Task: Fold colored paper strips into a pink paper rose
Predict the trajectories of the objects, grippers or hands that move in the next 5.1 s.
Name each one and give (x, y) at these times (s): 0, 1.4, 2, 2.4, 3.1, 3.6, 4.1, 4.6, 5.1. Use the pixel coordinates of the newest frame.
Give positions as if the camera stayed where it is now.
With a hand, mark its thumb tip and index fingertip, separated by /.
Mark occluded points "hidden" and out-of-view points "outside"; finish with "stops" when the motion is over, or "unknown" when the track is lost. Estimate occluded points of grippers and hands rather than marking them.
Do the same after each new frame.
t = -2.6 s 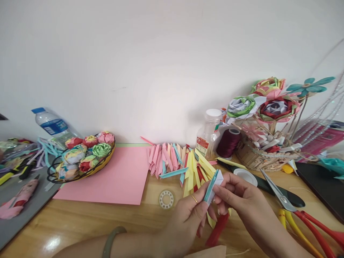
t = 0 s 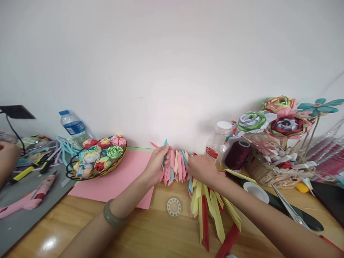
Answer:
light blue folded paper strip: (164, 152) (153, 147) (159, 146) (176, 159) (182, 162) (180, 160) (209, 196) (191, 180) (174, 158)
light blue folded paper strip: hidden (168, 174) (172, 145) (180, 165) (185, 165) (182, 158) (210, 196) (191, 180) (175, 158)
pile of multicolored folded paper strips: (198, 183) (198, 183) (198, 183) (198, 183) (198, 183) (198, 183) (188, 184) (179, 181) (175, 175)
left hand: (171, 144)/(173, 150) (159, 141)/(160, 143) (167, 143)/(167, 142) (183, 156)/(186, 153) (187, 159)/(191, 156) (188, 163)/(190, 160) (205, 213)/(214, 187) (183, 179)/(189, 184) (173, 160)/(172, 165)
right hand: (191, 164)/(192, 167) (175, 168)/(170, 171) (180, 145)/(178, 145) (185, 155)/(184, 154) (192, 154)/(190, 156) (193, 155)/(195, 161) (213, 194)/(198, 184) (220, 188)/(216, 183) (187, 206)/(183, 179)

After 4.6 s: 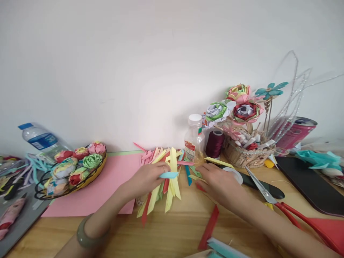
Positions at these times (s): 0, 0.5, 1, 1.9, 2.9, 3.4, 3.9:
light blue folded paper strip: (169, 175) (152, 156) (157, 154) (141, 147) (138, 146) (135, 143) (136, 151)
light blue folded paper strip: (170, 175) (153, 156) (158, 154) (141, 148) (139, 146) (136, 142) (137, 151)
pile of multicolored folded paper strips: (164, 178) (160, 173) (160, 168) (159, 169) (160, 163) (158, 168) (162, 167)
left hand: (164, 176)/(171, 179) (153, 159)/(153, 163) (162, 164)/(156, 150) (145, 159)/(149, 150) (147, 155)/(149, 148) (141, 144)/(143, 151) (139, 154)/(140, 156)
right hand: (200, 178)/(196, 173) (170, 201)/(165, 175) (159, 197)/(149, 175) (165, 188)/(149, 181) (176, 159)/(167, 155) (156, 171)/(141, 171) (161, 163)/(157, 166)

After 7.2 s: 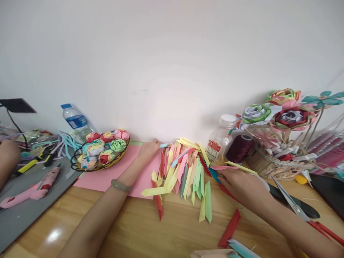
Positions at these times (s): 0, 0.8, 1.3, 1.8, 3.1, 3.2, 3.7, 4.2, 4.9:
light blue folded paper strip: (163, 145) (160, 141) (176, 141) (223, 164) (225, 168) (224, 166) (229, 169) (230, 173) (227, 171)
light blue folded paper strip: (164, 145) (161, 141) (178, 142) (226, 165) (229, 169) (229, 167) (234, 170) (235, 174) (230, 171)
dark blue folded paper strip: hidden (226, 171) (241, 165) (230, 165) (228, 165) (232, 163) (233, 167) (230, 171) (228, 169)
left hand: (155, 147)/(158, 147) (154, 143)/(156, 145) (187, 143)/(188, 146) (231, 155)/(236, 154) (226, 157)/(239, 156) (225, 155)/(240, 154) (229, 156)/(245, 155) (238, 164)/(249, 169) (236, 161)/(226, 143)

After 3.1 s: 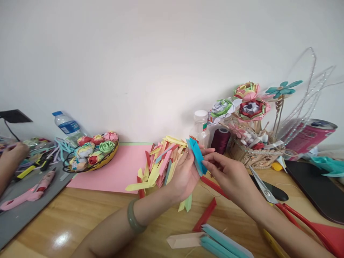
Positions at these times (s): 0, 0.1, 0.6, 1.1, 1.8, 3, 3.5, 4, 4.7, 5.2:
light blue folded paper strip: (194, 158) (193, 156) (197, 158) (197, 162) (196, 160) hidden hidden (223, 224) (221, 219) (221, 219)
light blue folded paper strip: (195, 158) (196, 156) (198, 158) (198, 162) (197, 160) hidden hidden (221, 223) hidden hidden
dark blue folded paper strip: (198, 156) (200, 153) (201, 156) (200, 160) (197, 158) hidden hidden (224, 221) (224, 216) (224, 216)
peach folded paper strip: (185, 240) (185, 240) (185, 240) (185, 240) (185, 240) (185, 240) (182, 227) (152, 182) (152, 202) (152, 202)
light blue folded paper strip: (163, 154) (163, 154) (163, 154) (163, 154) (163, 154) (163, 154) (163, 154) (163, 154) (164, 153) (156, 137)
left hand: (193, 148)/(204, 146) (193, 146)/(205, 144) (194, 147)/(207, 145) (202, 152)/(209, 156) (200, 150)/(194, 135) (188, 182)/(190, 184) (168, 227)/(166, 228) (153, 162)/(155, 161) (157, 158)/(156, 156) (153, 147)/(155, 146)
right hand: (205, 161)/(202, 166) (205, 159)/(203, 166) (205, 161)/(207, 171) (204, 165)/(201, 166) (201, 166)/(198, 174) unknown

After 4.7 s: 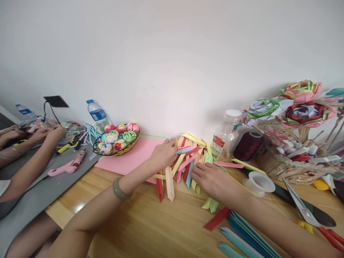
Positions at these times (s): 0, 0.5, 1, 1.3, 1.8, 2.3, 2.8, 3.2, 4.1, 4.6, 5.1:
light blue folded paper strip: (184, 150) (179, 134) (177, 136) (180, 137) (194, 150) (196, 151) (195, 154) stops
light blue folded paper strip: (190, 173) (190, 173) (191, 169) (208, 159) (202, 148) (200, 150) (206, 148) (202, 151) (196, 154) stops
left hand: (177, 154)/(176, 152) (175, 143)/(177, 142) (181, 131)/(182, 138) (183, 131)/(187, 135) (193, 141)/(203, 140) (193, 142)/(204, 141) (196, 145)/(202, 147) (201, 149)/(205, 150) (196, 145)/(203, 148) (197, 148)/(202, 152) (197, 150)/(201, 153)
right hand: (198, 177)/(197, 181) (196, 177)/(193, 178) (192, 185)/(191, 187) (221, 166)/(219, 166) (211, 162)/(207, 160) (208, 165)/(203, 163) (214, 162)/(210, 160) (211, 164)/(206, 163) (210, 165)/(199, 164) (221, 170)/(216, 177) (228, 164)/(228, 172)

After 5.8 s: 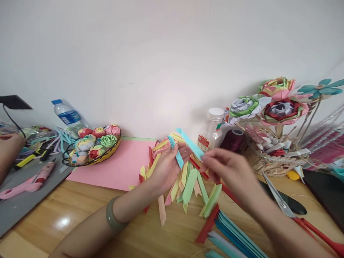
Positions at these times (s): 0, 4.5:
light blue folded paper strip: (176, 152) (179, 127)
light blue folded paper strip: (176, 152) (180, 127)
light blue folded paper strip: (191, 145) (181, 127)
left hand: (178, 145)/(184, 146) (185, 133)/(187, 134)

